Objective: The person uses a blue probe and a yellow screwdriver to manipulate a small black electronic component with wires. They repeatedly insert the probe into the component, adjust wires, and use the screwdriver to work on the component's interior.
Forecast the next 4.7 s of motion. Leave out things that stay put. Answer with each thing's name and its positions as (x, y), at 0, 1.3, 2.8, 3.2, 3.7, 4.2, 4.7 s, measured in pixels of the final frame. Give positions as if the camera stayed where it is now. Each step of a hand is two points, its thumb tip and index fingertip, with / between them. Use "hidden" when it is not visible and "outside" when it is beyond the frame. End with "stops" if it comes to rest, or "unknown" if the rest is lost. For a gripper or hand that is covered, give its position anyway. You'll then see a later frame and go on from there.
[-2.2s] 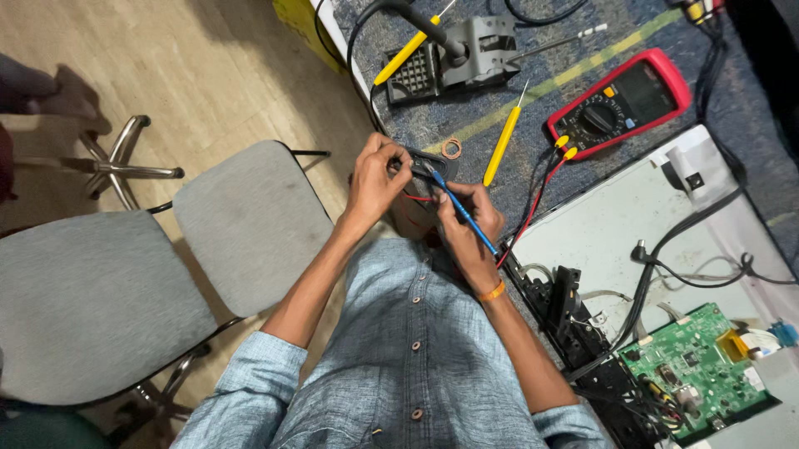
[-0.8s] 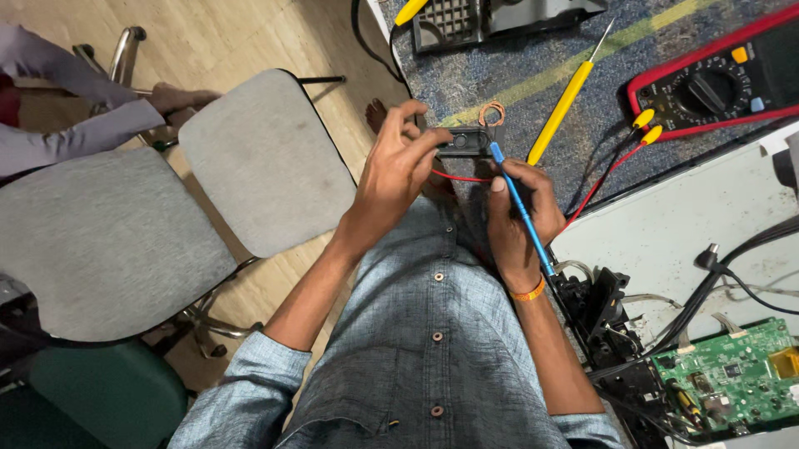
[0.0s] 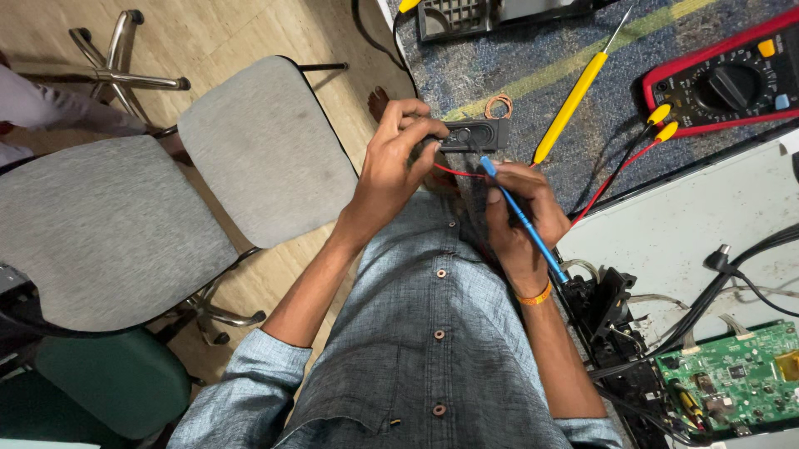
small black speaker with wires: (466, 136) (462, 141) (460, 140) (467, 138) (484, 155) (430, 182) (302, 224)
blue probe with blade tip: (522, 218) (505, 216) (508, 212) (540, 198) (570, 178) (588, 164) (436, 300)
left hand: (438, 147)/(444, 135) (432, 152)/(435, 141) (434, 150)/(436, 143) (429, 139)/(422, 110) (454, 171)/(449, 147) (365, 178)/(398, 133) (213, 187)/(311, 186)
right hand: (493, 183)/(505, 178) (479, 188)/(486, 183) (477, 183)/(486, 178) (525, 167)/(526, 153) (529, 152)/(551, 129) (463, 134)/(491, 77) (355, 215)/(316, 165)

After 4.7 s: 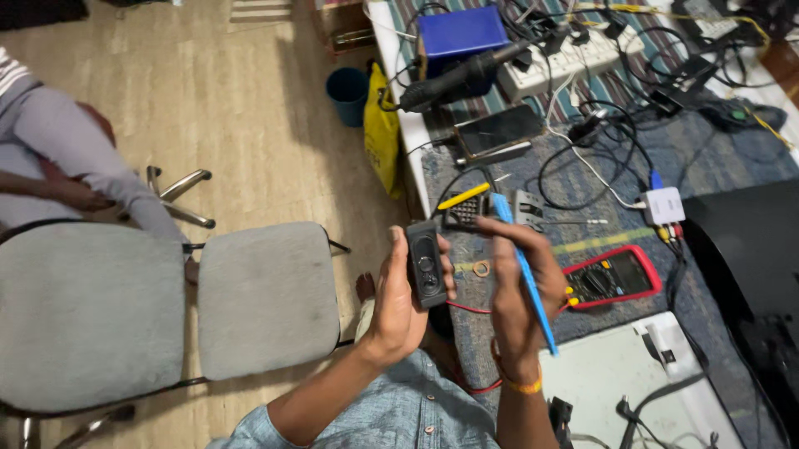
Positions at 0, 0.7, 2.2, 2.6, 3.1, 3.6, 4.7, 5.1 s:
small black speaker with wires: (427, 264) (398, 268) (406, 271) (404, 272) (431, 276) (464, 283) stops
blue probe with blade tip: (524, 272) (465, 304) (463, 317) (479, 338) (480, 339) (484, 319) (477, 344) (478, 341)
left hand: (390, 235)/(439, 248) (357, 257)/(399, 250) (372, 273)/(408, 252) (369, 267)/(402, 255) (405, 254)/(438, 254) (452, 278)/(450, 267) (457, 289)/(458, 281) (458, 289)/(460, 282)
right hand: (503, 240)/(494, 223) (423, 282)/(440, 274) (424, 287)/(441, 285) (463, 313)/(473, 284) (461, 303)/(470, 289) (478, 296)/(487, 286) (467, 315)/(473, 313) (467, 312)/(473, 310)

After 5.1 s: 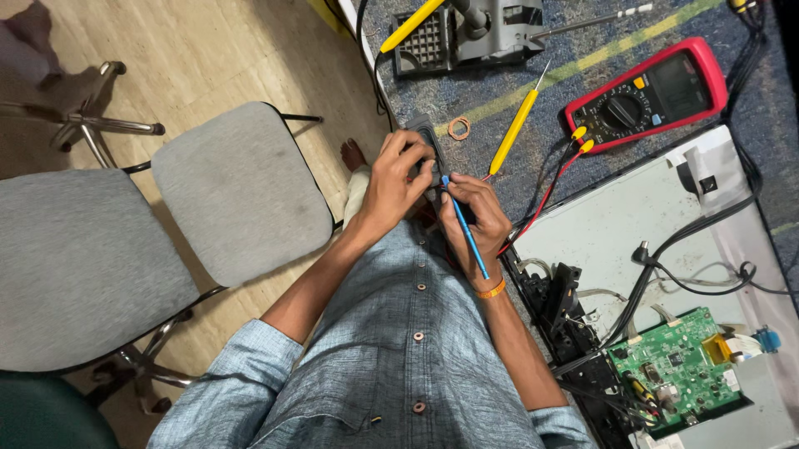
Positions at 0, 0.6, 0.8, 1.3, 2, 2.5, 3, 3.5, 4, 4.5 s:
blue probe with blade tip: (464, 226) (466, 224) (472, 227) (474, 228) (475, 226) (474, 225) (475, 225) (478, 224) (477, 224) (489, 232)

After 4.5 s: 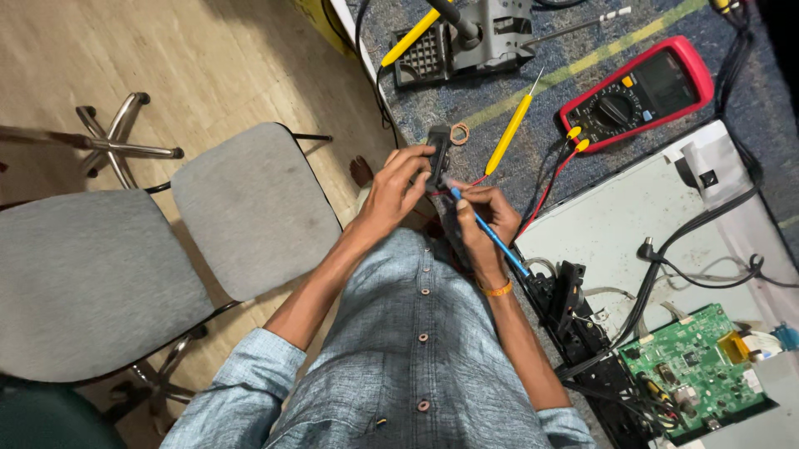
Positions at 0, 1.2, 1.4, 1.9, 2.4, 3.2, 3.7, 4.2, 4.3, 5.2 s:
small black speaker with wires: (437, 157) (441, 188) (436, 189) (439, 189) (445, 200) (445, 191) (443, 191) (435, 194) (435, 193) (419, 186)
blue probe with blade tip: (489, 232) (497, 242) (499, 243) (496, 255) (501, 262) (500, 254) (489, 253) (467, 257) (465, 257) (502, 239)
left hand: (426, 178)/(428, 166) (430, 199)/(423, 173) (425, 198)/(418, 172) (432, 208)/(419, 180) (445, 227)/(428, 198) (444, 211)/(425, 182) (442, 212)/(420, 181) (448, 207)/(418, 157) (448, 208)/(419, 158) (429, 197)/(404, 148)
right hand: (460, 197)/(464, 199) (460, 209)/(480, 200) (460, 210)/(481, 200) (459, 215)/(484, 212) (467, 220)/(492, 217) (469, 214)/(491, 209) (463, 213)/(480, 209) (451, 222)/(465, 221) (449, 222)/(464, 220) (488, 194)/(504, 202)

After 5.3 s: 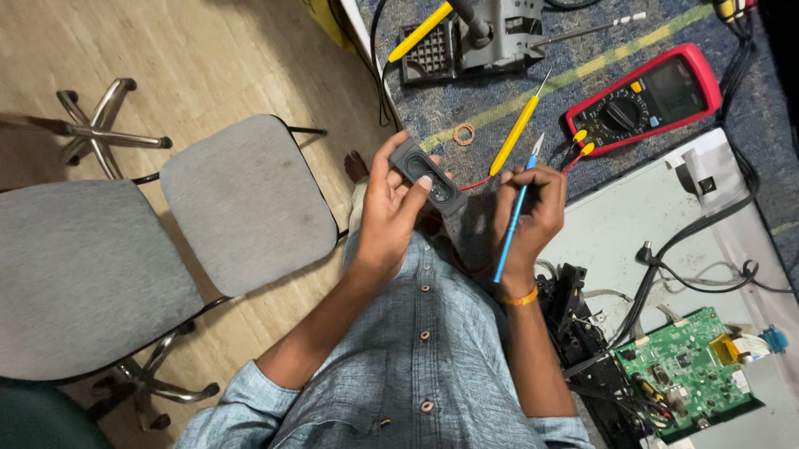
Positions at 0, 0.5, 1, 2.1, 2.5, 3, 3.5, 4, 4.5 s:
small black speaker with wires: (427, 176) (442, 176) (447, 185) (443, 187) (443, 188) (444, 190) (442, 189) (446, 193) (446, 195)
blue probe with blade tip: (516, 216) (522, 236) (517, 237) (565, 260) (561, 252) (558, 224) (554, 221) (520, 270) (488, 267)
left hand: (428, 179)/(406, 132) (437, 186)/(414, 136) (448, 198)/(425, 146) (436, 190)/(421, 128) (438, 193)/(425, 132) (440, 191)/(429, 132) (437, 190)/(428, 131) (441, 203)/(429, 142) (440, 218)/(427, 158)
right hand: (509, 177)/(520, 181) (496, 189)/(498, 181) (477, 196)/(492, 185) (496, 222)/(499, 215) (489, 220)/(494, 212) (492, 214)/(489, 201) (491, 216)/(486, 206) (477, 230)/(498, 226) (460, 217)/(484, 225)

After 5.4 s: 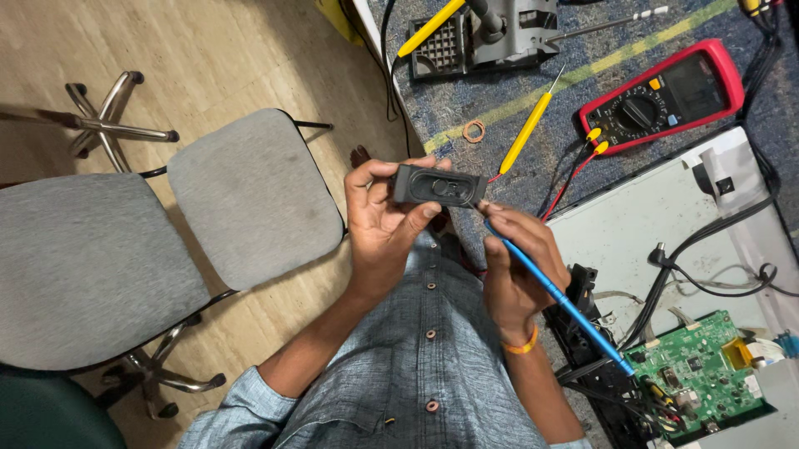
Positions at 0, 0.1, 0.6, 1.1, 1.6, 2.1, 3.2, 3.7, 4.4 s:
small black speaker with wires: (439, 187) (441, 189) (442, 188) (442, 187) (454, 202) (455, 204) (439, 189) stops
blue probe with blade tip: (557, 294) (550, 295) (532, 289) (533, 289) (518, 253) (521, 243) (582, 276) (572, 256) (561, 255)
left hand: (434, 206)/(396, 164) (434, 208)/(397, 168) (439, 209)/(400, 169) (437, 208)/(398, 168) (454, 228)/(417, 197) (456, 229)/(421, 197) (428, 197)/(405, 153) (424, 192)/(417, 137) (427, 192)/(418, 137)
right hand: (487, 236)/(496, 221) (480, 229)/(498, 223) (470, 222)/(487, 218) (472, 220)/(489, 218) (484, 207)/(509, 207) (473, 205)/(506, 201) (518, 234)/(516, 217) (494, 224)/(503, 219) (485, 224)/(494, 217)

